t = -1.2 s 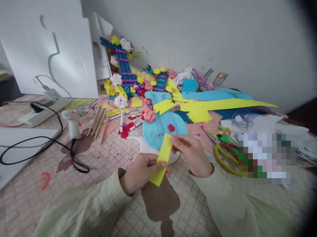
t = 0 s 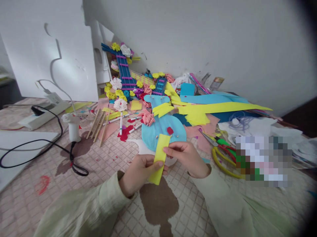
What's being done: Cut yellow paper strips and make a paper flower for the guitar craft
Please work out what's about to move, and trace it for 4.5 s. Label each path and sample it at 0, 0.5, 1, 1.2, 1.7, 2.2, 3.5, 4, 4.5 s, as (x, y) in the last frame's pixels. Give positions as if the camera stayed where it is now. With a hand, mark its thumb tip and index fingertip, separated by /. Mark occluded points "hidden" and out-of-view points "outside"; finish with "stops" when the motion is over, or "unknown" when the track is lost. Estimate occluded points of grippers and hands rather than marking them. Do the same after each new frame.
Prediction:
folded yellow paper strip: (159, 159) (147, 144) (151, 148) (151, 148) (145, 143) (148, 148) (158, 143) (160, 144) (161, 144)
left hand: (168, 163)/(168, 168) (153, 148)/(155, 148) (158, 151)/(161, 151) (156, 150)/(160, 152) (152, 146)/(154, 146) (161, 154)/(164, 157) (142, 137)/(144, 140) (147, 141)/(149, 143) (150, 144)/(150, 147)
right hand: (164, 149)/(166, 154) (157, 159)/(156, 160) (156, 158)/(158, 167) (156, 158)/(157, 166) (154, 161)/(153, 165) (154, 161)/(154, 168) (173, 140)/(172, 143) (176, 138)/(174, 142) (176, 137)/(174, 140)

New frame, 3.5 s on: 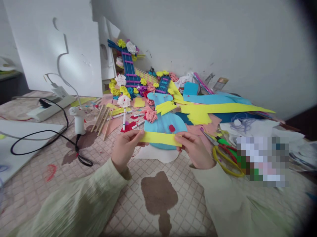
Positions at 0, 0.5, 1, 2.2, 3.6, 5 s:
folded yellow paper strip: (160, 138) (162, 139) (163, 140) (154, 158) (152, 167) (149, 163)
left hand: (145, 132)/(147, 135) (151, 136)/(152, 138) (152, 139)/(153, 142) (160, 152)/(159, 162) (162, 153)/(161, 157) (154, 143)/(156, 150)
right hand: (175, 136)/(174, 139) (178, 134)/(176, 138) (178, 133)/(176, 136) (167, 145)/(166, 148) (164, 150)/(162, 152) (157, 142)/(160, 145)

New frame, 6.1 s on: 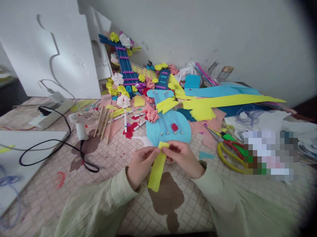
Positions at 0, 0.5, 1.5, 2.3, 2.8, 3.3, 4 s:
folded yellow paper strip: (158, 167) (161, 168) (163, 170) (162, 144) (162, 141) (166, 125) (149, 103)
left hand: (161, 150)/(165, 153) (161, 150)/(160, 150) (157, 146)/(161, 151) (159, 149)/(154, 143) (172, 145)/(180, 148) (181, 125)/(188, 123) (171, 101)/(183, 99)
right hand: (162, 148)/(164, 152) (163, 148)/(165, 153) (164, 149)/(166, 156) (168, 145)/(169, 148) (177, 141)/(175, 144) (220, 139)/(215, 138) (231, 153)/(232, 147)

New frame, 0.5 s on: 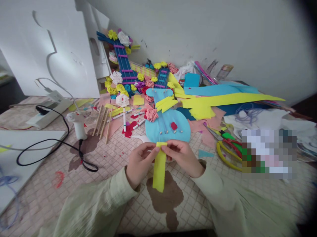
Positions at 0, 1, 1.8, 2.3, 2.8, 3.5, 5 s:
folded yellow paper strip: (160, 167) (163, 169) (161, 142) (161, 140) (165, 124) (148, 101) (150, 100)
scissors with yellow and red handles: (224, 143) (224, 143) (224, 143) (224, 143) (224, 143) (224, 141) (180, 135)
left hand: (160, 149)/(160, 149) (156, 145)/(160, 150) (158, 148)/(154, 142) (171, 144)/(179, 147) (180, 123)/(188, 122) (169, 99)/(182, 97) (164, 98)/(169, 93)
right hand: (162, 147)/(164, 152) (163, 148)/(165, 155) (168, 143)/(168, 147) (176, 140)/(174, 143) (219, 137)/(215, 136) (230, 151)/(231, 145) (177, 134)/(168, 137)

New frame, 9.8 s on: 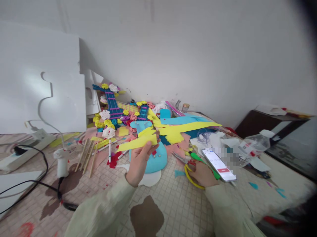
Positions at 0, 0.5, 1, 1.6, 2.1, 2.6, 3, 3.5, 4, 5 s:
folded yellow paper strip: (139, 142) (150, 151) (149, 153) (152, 151) (151, 151) (154, 147) (162, 150) (158, 138) (145, 133) (133, 125)
scissors with yellow and red handles: (188, 166) (203, 169) (203, 169) (203, 169) (203, 169) (203, 169) (203, 169) (203, 169) (188, 168) (174, 172)
left hand: (151, 142)/(156, 141) (163, 155)/(170, 153) (158, 147)/(163, 145) (159, 149)/(161, 147) (163, 152)/(163, 151) (167, 155)/(168, 159) (168, 162)/(167, 173) (163, 155)/(165, 167) (152, 145)/(161, 152) (144, 138)/(151, 144)
right hand: (189, 167)/(190, 166) (169, 157)/(167, 156) (167, 155)/(166, 156) (171, 153)/(170, 153) (170, 154)/(169, 154) (170, 154)/(170, 157) (168, 154)/(167, 158) (182, 148)/(177, 152) (190, 173)/(190, 164) unknown

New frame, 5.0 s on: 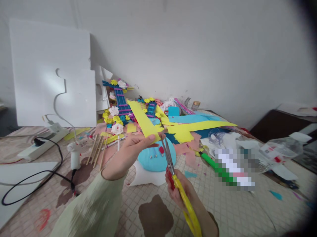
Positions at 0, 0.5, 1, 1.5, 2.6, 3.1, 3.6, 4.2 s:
folded yellow paper strip: (144, 121) (146, 123) (150, 125) (149, 123) (158, 130) (160, 134) (166, 138) (167, 137)
scissors with yellow and red handles: (187, 174) (175, 179) (174, 178) (179, 179) (195, 149) (200, 151) (190, 140) (191, 139)

